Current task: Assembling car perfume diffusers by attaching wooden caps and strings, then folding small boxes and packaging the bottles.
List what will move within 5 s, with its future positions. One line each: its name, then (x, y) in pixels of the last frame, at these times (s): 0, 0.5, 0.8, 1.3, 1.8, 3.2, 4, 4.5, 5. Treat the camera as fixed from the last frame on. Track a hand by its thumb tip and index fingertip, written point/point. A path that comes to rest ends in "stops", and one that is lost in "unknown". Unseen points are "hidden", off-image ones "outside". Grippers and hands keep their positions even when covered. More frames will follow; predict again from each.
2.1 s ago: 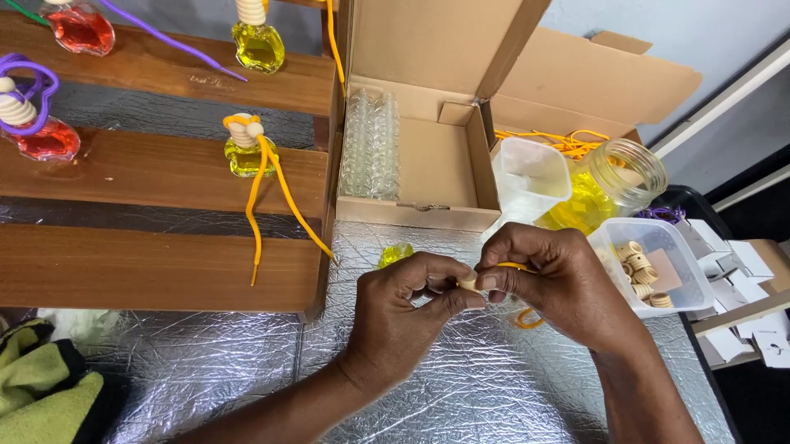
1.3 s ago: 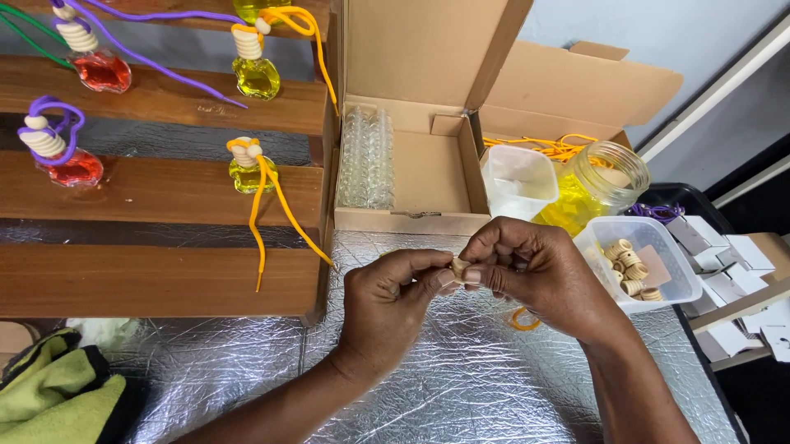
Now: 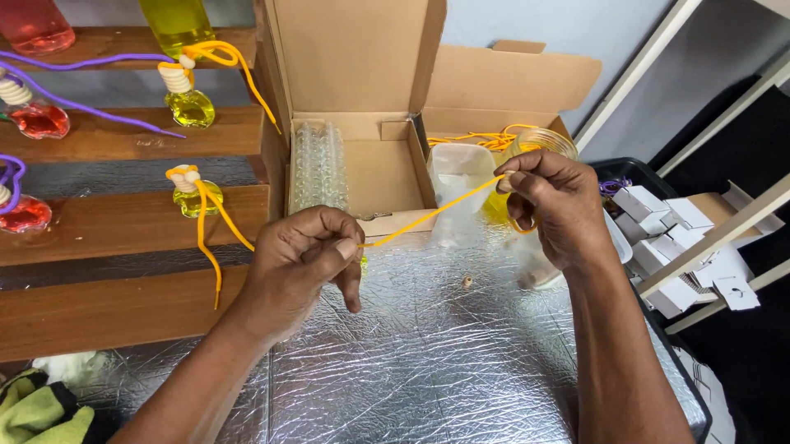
wooden bottle cap: (505, 184) (531, 168) (493, 203) (420, 256) (430, 249) (324, 208) (287, 189) stops
orange cord: (454, 202) (482, 219) (460, 244) (409, 269) (416, 270) (353, 258) (330, 252) (333, 255) (337, 251)
left hand: (353, 245)/(357, 244) (383, 323)/(379, 323) (401, 361)/(395, 359) (410, 287)/(403, 290) (399, 297)/(417, 295) (329, 215)/(324, 202) (302, 190)/(285, 177) (300, 191)/(296, 185) (302, 195)/(297, 181)
right hand: (510, 178)/(503, 169) (537, 165)/(529, 158) (496, 200)/(486, 191) (417, 268)/(412, 253) (430, 263)/(418, 244) (362, 306)/(356, 339) (357, 325)/(365, 360) (358, 322)/(358, 353) (360, 328)/(350, 345)

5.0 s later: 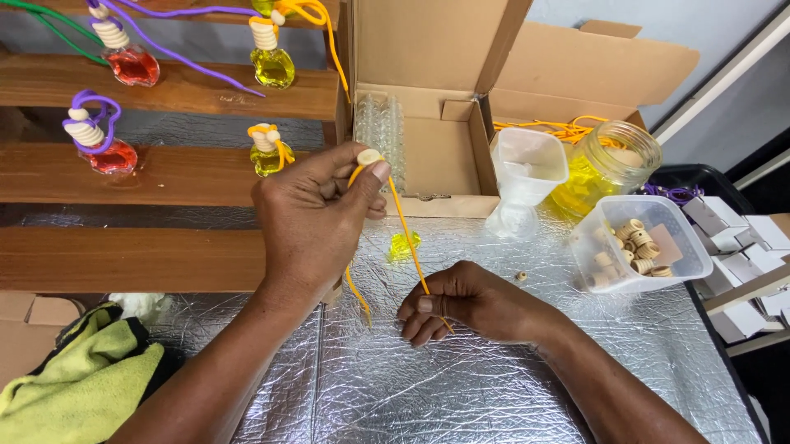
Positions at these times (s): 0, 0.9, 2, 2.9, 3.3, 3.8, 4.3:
wooden bottle cap: (369, 159) (392, 179) (399, 334) hidden hidden hidden (410, 335)
orange cord: (404, 227) (421, 235) (453, 304) (447, 284) (453, 288) (454, 309) (462, 304)
left hand: (381, 165)/(377, 150) (407, 184)/(401, 175) (421, 306)/(420, 289) (476, 289)/(438, 304) (467, 263)/(468, 286) (474, 279)/(474, 299) (448, 242)/(447, 230)
right hand: (415, 307)/(401, 321) (429, 284)/(427, 311) (475, 260)/(466, 267) (464, 262)/(484, 277) (471, 248)/(467, 229) (456, 254)/(456, 257) (454, 254)/(460, 261)

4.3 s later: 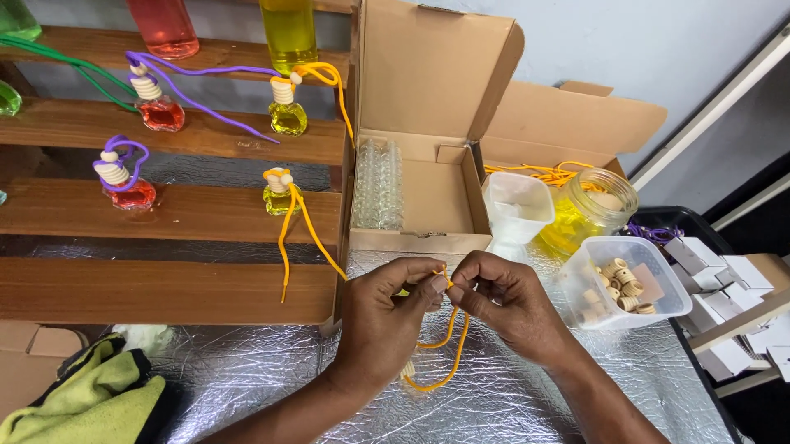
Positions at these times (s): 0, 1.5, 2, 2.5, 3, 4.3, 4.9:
wooden bottle cap: (407, 369) (404, 370) (423, 365) (568, 318) (543, 313) hidden hidden
orange cord: (457, 339) (464, 344) (464, 348) (569, 292) (551, 300) (487, 294) (487, 295)
small wooden bead: (514, 312) (514, 312) (514, 312) (514, 312) hidden (452, 285) (455, 291)
left hand: (443, 279)/(443, 268) (443, 289)/(445, 290) (449, 288)/(444, 287) (502, 316)/(514, 310) (491, 300)/(492, 291) (453, 291)/(457, 280) (456, 295)/(458, 285)
right hand: (449, 290)/(455, 297) (455, 305)/(454, 313) (461, 294)/(453, 295) (555, 254)/(555, 255) (531, 248)/(535, 247) (480, 300)/(472, 300) (470, 299)/(463, 293)

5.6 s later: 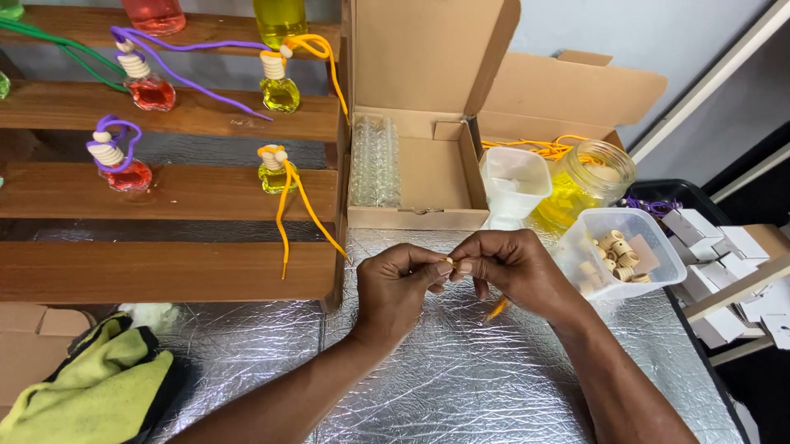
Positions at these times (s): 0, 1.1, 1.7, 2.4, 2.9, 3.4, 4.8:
wooden bottle cap: hidden hidden (463, 297) (469, 276) (456, 264) hidden (437, 283)
orange cord: (497, 307) (443, 241) (469, 195) (479, 237) (476, 233) (460, 251) (443, 280)
left hand: (451, 265)/(444, 262) (402, 134)/(393, 148) (496, 97)/(489, 98) (464, 283)/(462, 243) (464, 278)/(458, 236) (459, 275)/(453, 261) (427, 254)/(432, 256)
right hand: (459, 267)/(453, 264) (469, 278)/(455, 273) (453, 280)/(434, 271) (471, 266)/(462, 258) (463, 261)/(457, 251) (471, 269)/(458, 257) (436, 298)/(434, 289)

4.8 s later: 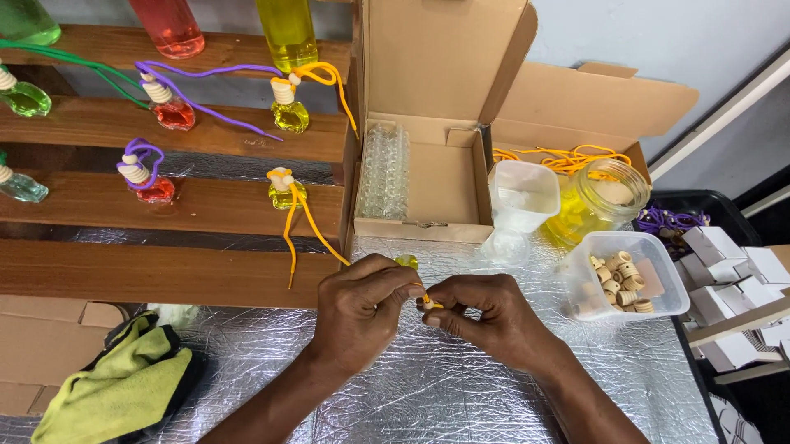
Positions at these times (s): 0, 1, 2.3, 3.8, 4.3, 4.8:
wooden bottle cap: (427, 305) (476, 275) (454, 282) (447, 268) stops
orange cord: (432, 303) (452, 246) (457, 258) (450, 237) (454, 264) (459, 293)
small bottle of yellow perfume: (406, 263) (406, 263) (442, 296) (439, 284) (438, 282) (432, 279)
small wooden bead: hidden (479, 259) hidden (450, 259) hidden hidden
left hand: (417, 279)/(421, 282) (399, 266)/(402, 235) (453, 309)/(454, 279) (443, 295)/(446, 264) (444, 289)/(449, 266) (446, 294)/(440, 258)
right hand: (424, 319)/(425, 310) (486, 259)/(461, 257) (455, 290)/(449, 279) (313, 439)/(290, 403) (442, 283)/(428, 260) (436, 273)/(453, 269)

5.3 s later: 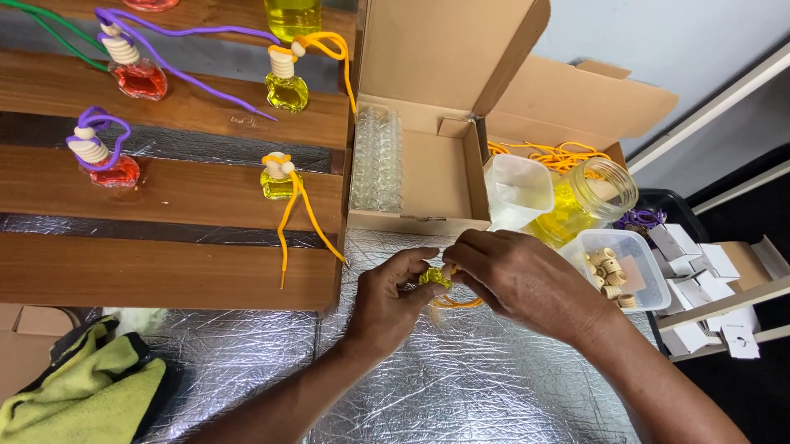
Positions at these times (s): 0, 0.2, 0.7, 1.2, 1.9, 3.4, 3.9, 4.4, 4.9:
wooden bottle cap: (448, 271) (448, 271) (449, 270) (448, 265) (455, 278) (456, 282) (446, 274) (437, 266) (429, 259)
orange cord: (462, 303) (446, 316) (440, 315) (477, 310) (488, 279) (466, 283) (466, 273) (466, 263) (466, 253)
small bottle of yellow perfume: (433, 279) (432, 280) (434, 279) (433, 277) (438, 284) (439, 286) (444, 288) (437, 293) (415, 265)
small wooden bead: hidden hidden hidden (461, 260) (467, 271) hidden hidden hidden (439, 251)
left hand: (445, 289)/(437, 253) (442, 286)/(436, 252) (442, 289)/(437, 254) (440, 282)/(444, 258) (447, 294)/(453, 266) (444, 292)/(444, 261) (448, 298)/(454, 290) (446, 299)/(438, 307) (424, 269)/(425, 253)
right hand: (453, 277)/(456, 272) (446, 270)/(464, 275) (445, 280)/(448, 257) (479, 270)/(444, 237) (503, 260)/(495, 244) (460, 287)/(462, 283) (456, 287)/(472, 284) (444, 288)/(472, 295) (452, 254)/(453, 254)

